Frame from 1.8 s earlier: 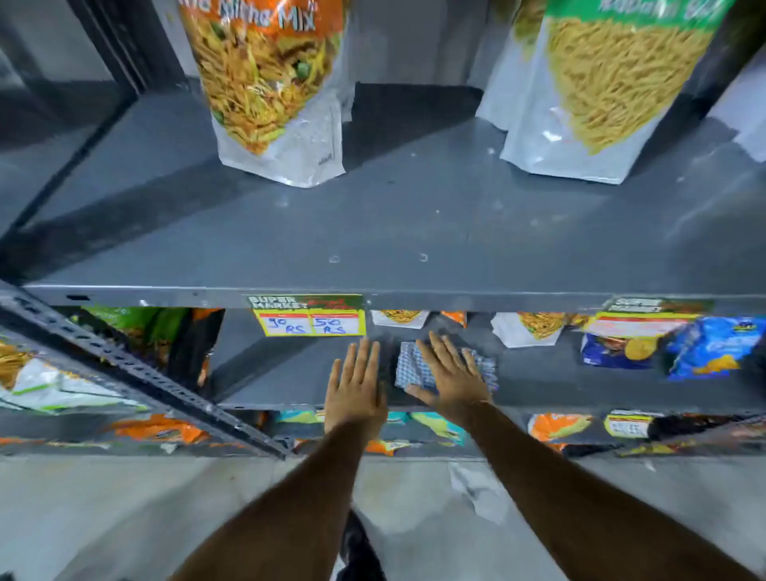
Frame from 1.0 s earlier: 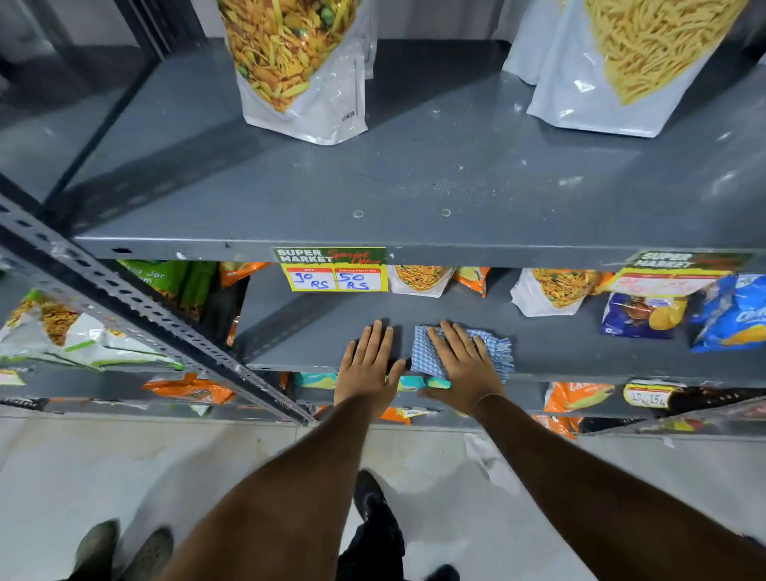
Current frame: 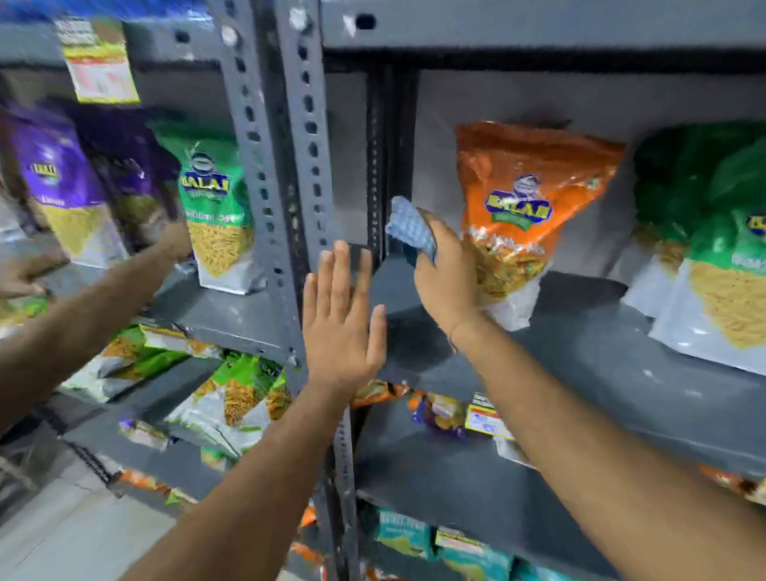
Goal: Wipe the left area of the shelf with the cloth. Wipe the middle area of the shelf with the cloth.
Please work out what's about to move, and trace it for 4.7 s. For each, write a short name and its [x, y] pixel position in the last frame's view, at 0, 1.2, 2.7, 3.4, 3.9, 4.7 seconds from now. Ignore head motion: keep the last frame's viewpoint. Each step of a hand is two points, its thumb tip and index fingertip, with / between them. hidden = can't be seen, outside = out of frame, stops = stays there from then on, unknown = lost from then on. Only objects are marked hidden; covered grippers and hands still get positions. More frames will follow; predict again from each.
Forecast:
blue checkered cloth: [410, 229] [404, 296] [434, 369] [460, 384] [648, 240] [572, 287]
left hand: [376, 303]/[358, 254] [371, 315]/[357, 261] [368, 320]/[354, 262] [368, 318]/[354, 264] [469, 336]/[456, 286] [467, 340]/[456, 294]
right hand: [424, 258]/[412, 214] [378, 310]/[372, 283] [415, 365]/[401, 343] [451, 404]/[432, 370] [637, 251]/[630, 251] [549, 296]/[548, 301]

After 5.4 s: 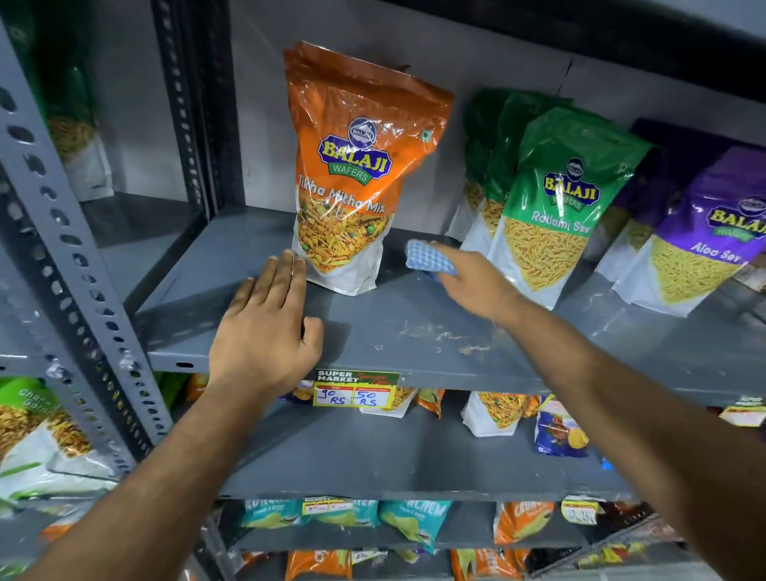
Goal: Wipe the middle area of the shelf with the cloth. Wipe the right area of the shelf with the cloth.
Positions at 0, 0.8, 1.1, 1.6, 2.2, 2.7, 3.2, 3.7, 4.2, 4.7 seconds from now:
blue checkered cloth: [431, 258] [535, 278] [488, 329] [425, 334] [415, 391] [613, 330] [636, 267] [557, 245] [580, 288] [576, 278]
left hand: [306, 316]/[294, 262] [305, 318]/[291, 264] [304, 317]/[291, 265] [306, 314]/[291, 262] [301, 309]/[289, 261] [493, 332]/[483, 283] [490, 334]/[469, 296] stops
right hand: [438, 278]/[424, 252] [538, 299]/[527, 274] [455, 323]/[453, 300] [442, 355]/[422, 314] [439, 406]/[409, 365] [638, 293]/[621, 296] [635, 246]/[628, 242] [561, 252]/[551, 247] [579, 301]/[566, 295] [569, 288]/[561, 289]

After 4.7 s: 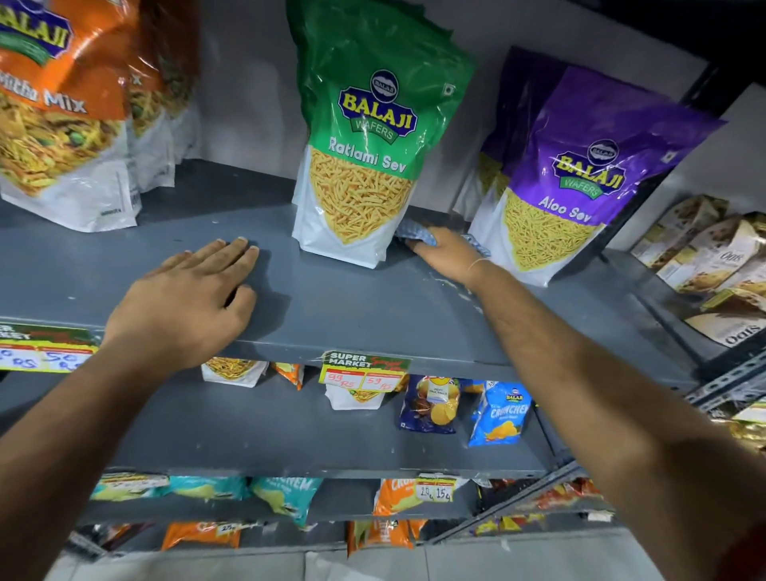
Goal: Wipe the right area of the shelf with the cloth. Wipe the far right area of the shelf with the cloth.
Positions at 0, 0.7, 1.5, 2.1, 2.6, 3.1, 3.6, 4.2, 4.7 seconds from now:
blue checkered cloth: [421, 235] [490, 262] [425, 290] [363, 326] [293, 357] [633, 300] [606, 232] [607, 288] [601, 273]
left hand: [245, 286]/[254, 246] [243, 285]/[253, 245] [242, 286]/[249, 245] [242, 284]/[249, 243] [237, 297]/[245, 261] [473, 315]/[471, 266] [481, 316]/[463, 269] [483, 317]/[464, 276] [479, 318]/[458, 277]
right hand: [409, 245]/[408, 248] [487, 275]/[481, 259] [430, 310]/[417, 293] [389, 353]/[357, 300] [333, 381]/[310, 334] [638, 304]/[626, 283] [612, 253]/[602, 241] [596, 300]/[579, 282] [604, 285]/[593, 275]

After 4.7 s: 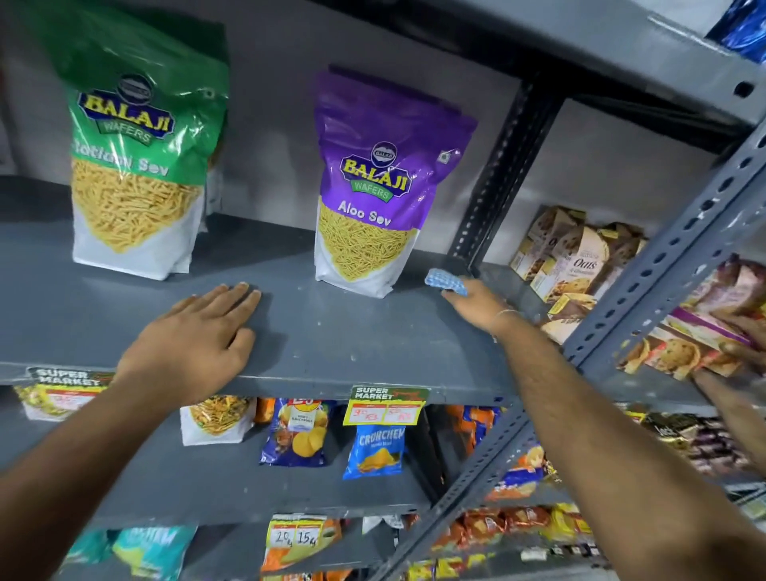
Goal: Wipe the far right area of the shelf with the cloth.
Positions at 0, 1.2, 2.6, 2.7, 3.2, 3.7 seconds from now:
blue checkered cloth: [446, 283] [412, 340] [413, 302] [423, 334] [311, 357] [59, 502]
left hand: [243, 326]/[257, 287] [247, 325]/[248, 285] [248, 324]/[251, 286] [247, 325]/[250, 287] [239, 325]/[251, 289] outside/[19, 474]
right hand: [446, 294]/[442, 286] [385, 337]/[394, 308] [423, 320]/[414, 303] [394, 333]/[389, 308] [317, 381]/[306, 344] [96, 521]/[54, 485]

